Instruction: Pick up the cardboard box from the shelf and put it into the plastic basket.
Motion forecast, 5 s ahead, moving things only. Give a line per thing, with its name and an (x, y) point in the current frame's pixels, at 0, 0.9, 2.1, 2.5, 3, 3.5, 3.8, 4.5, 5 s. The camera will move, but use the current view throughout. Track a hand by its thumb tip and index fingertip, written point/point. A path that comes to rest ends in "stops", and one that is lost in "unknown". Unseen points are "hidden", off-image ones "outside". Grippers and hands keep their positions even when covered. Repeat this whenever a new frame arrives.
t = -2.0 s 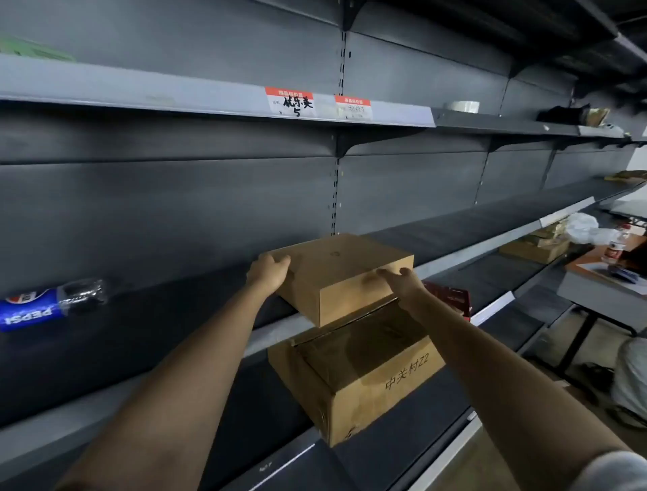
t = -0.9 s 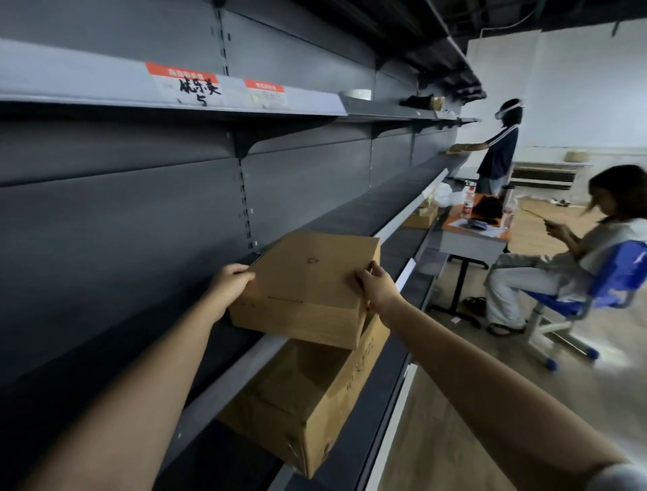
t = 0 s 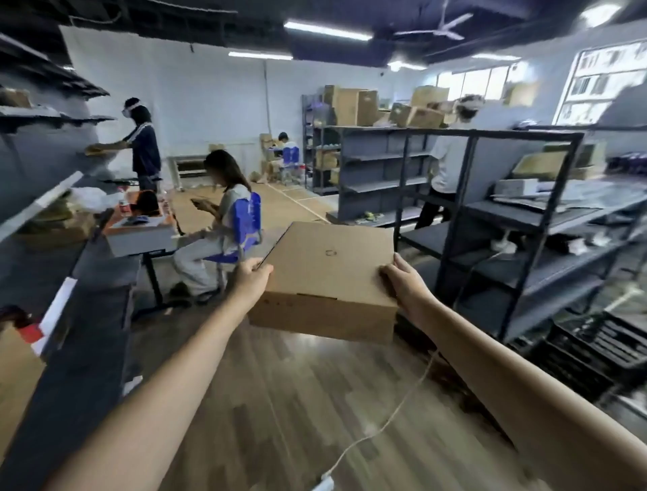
large flat cardboard box: (326, 278) outside outside outside outside outside stops
left hand: (269, 265)/(267, 260) outside outside outside outside outside outside outside outside
right hand: (381, 272)/(373, 257) outside outside outside outside outside outside outside outside

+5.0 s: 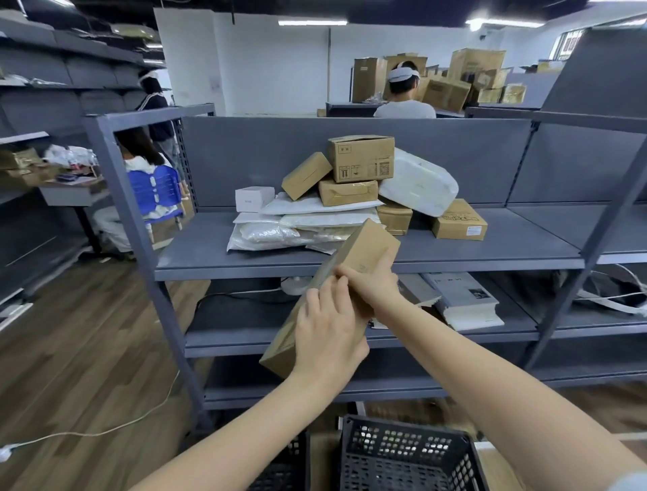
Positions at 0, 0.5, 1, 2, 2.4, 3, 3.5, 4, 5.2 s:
large flat cardboard box: (329, 299) (333, 302) (324, 348) (341, 285) (349, 289) (354, 336) (384, 380) (397, 407) (386, 484)
left hand: (364, 353)/(341, 289) (297, 290)/(278, 287) (305, 314)/(298, 268) (307, 283)/(254, 256) (297, 285)/(274, 256) (309, 336)/(288, 303) (345, 376)/(330, 341) (363, 404)/(351, 371) outside/(359, 453)
right hand: (336, 264)/(388, 245) (399, 275)/(394, 243) (381, 288)/(403, 236) (399, 284)/(401, 257) (412, 287)/(424, 257) (411, 330)/(419, 298) (433, 373)/(444, 348) (433, 404)/(442, 383) (409, 484)/(412, 466)

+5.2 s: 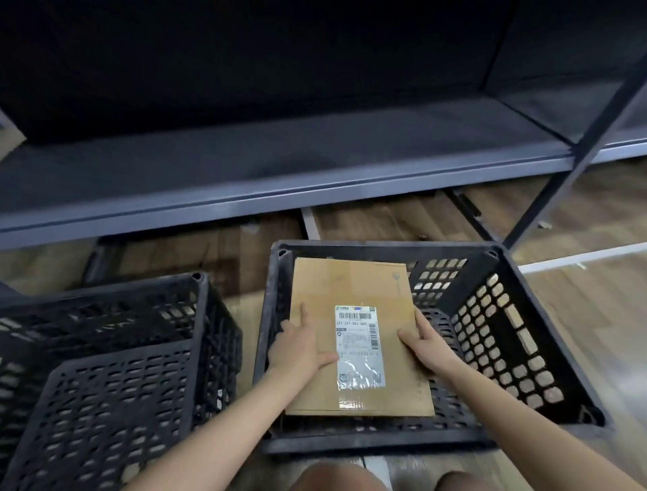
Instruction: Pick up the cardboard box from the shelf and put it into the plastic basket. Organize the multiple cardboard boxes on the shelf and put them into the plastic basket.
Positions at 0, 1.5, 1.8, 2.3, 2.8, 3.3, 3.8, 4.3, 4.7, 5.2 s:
large flat cardboard box: (356, 337) (312, 326) (307, 329) (300, 328) (301, 319) (314, 316) (298, 186) (298, 186) hidden hidden
left hand: (340, 351)/(302, 297) (282, 346)/(270, 358) (317, 401)/(291, 348) (308, 399)/(289, 344) (293, 382)/(291, 342) (293, 366)/(290, 343) (292, 337)/(297, 325) unknown
right hand: (399, 330)/(402, 303) (348, 376)/(354, 324) (348, 375)/(351, 322) (350, 384)/(353, 318) (349, 392)/(342, 329) (347, 383)/(338, 335) (342, 331)/(339, 293) outside unknown

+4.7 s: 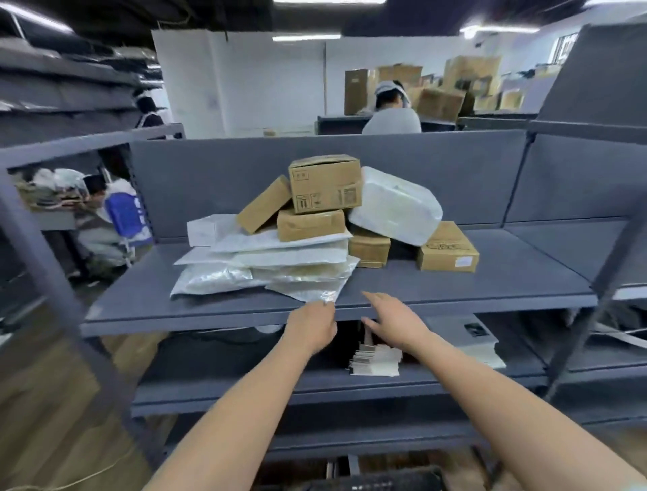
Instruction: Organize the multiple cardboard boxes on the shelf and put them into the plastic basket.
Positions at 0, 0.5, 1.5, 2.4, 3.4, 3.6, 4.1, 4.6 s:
tall cardboard box with two labels: (326, 183) (326, 183) (325, 182) (362, 203) (406, 264) (385, 276) (385, 293) (366, 342)
left hand: (332, 317)/(327, 307) (327, 268)/(322, 257) (295, 167)/(285, 166) (338, 184)/(324, 193) (379, 272)/(345, 228) (356, 268)/(345, 246) (355, 261)/(347, 238) (378, 296)/(386, 250)
right hand: (360, 317)/(360, 288) (364, 273)/(363, 249) (339, 170)/(346, 165) (406, 202)/(410, 188) (423, 239)/(474, 211) (431, 257)/(444, 210) (439, 272)/(429, 245) (407, 302)/(397, 242)

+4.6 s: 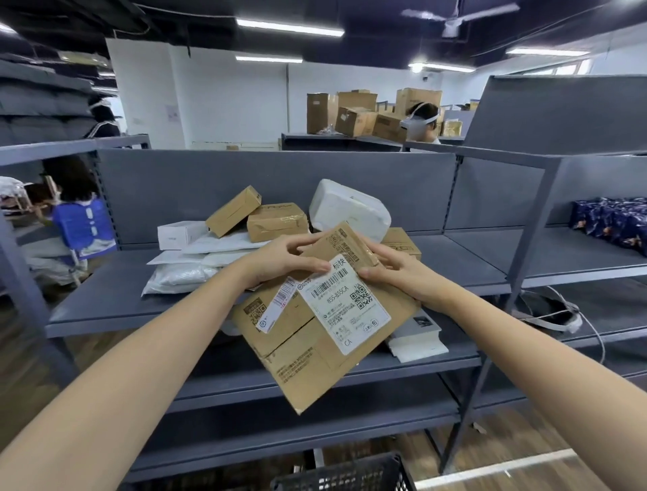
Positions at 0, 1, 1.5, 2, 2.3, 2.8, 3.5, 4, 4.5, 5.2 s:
tall cardboard box with two labels: (326, 314) (332, 369) (329, 428) outside outside outside outside outside outside outside
left hand: (333, 269)/(339, 238) (311, 377)/(289, 333) (312, 437)/(303, 404) outside/(304, 488) outside outside outside outside outside/(305, 480) (311, 338)/(302, 327)
right hand: (354, 272)/(347, 230) (366, 358)/(376, 330) (351, 446)/(363, 405) outside outside outside outside outside outside/(325, 476) (331, 346)/(333, 326)

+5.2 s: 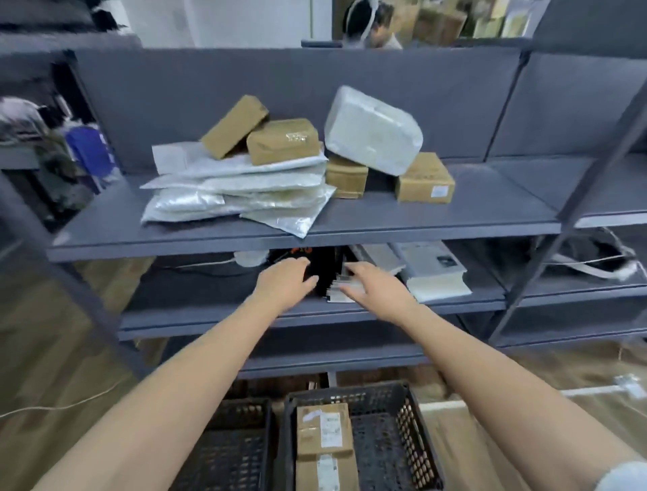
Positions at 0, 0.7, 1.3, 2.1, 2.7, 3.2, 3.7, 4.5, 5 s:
small cardboard box with bold lettering: (283, 141) (283, 141) (282, 134) (300, 103) (316, 88) (323, 147) (325, 177) (357, 214) (337, 289)
left hand: (317, 273)/(308, 260) (270, 136)/(256, 134) (257, 128)/(254, 141) (293, 107)/(264, 85) (300, 108)/(282, 84) (300, 133)/(304, 99) (316, 143)/(322, 99) (333, 221)/(307, 172) (327, 299)/(311, 253)
right hand: (339, 283)/(344, 261) (315, 150)/(325, 126) (306, 123)/(315, 117) (306, 89)/(319, 76) (339, 80)/(360, 36) (363, 114)/(393, 42) (358, 157)/(341, 122) (384, 215)/(411, 164) (354, 299)/(365, 256)

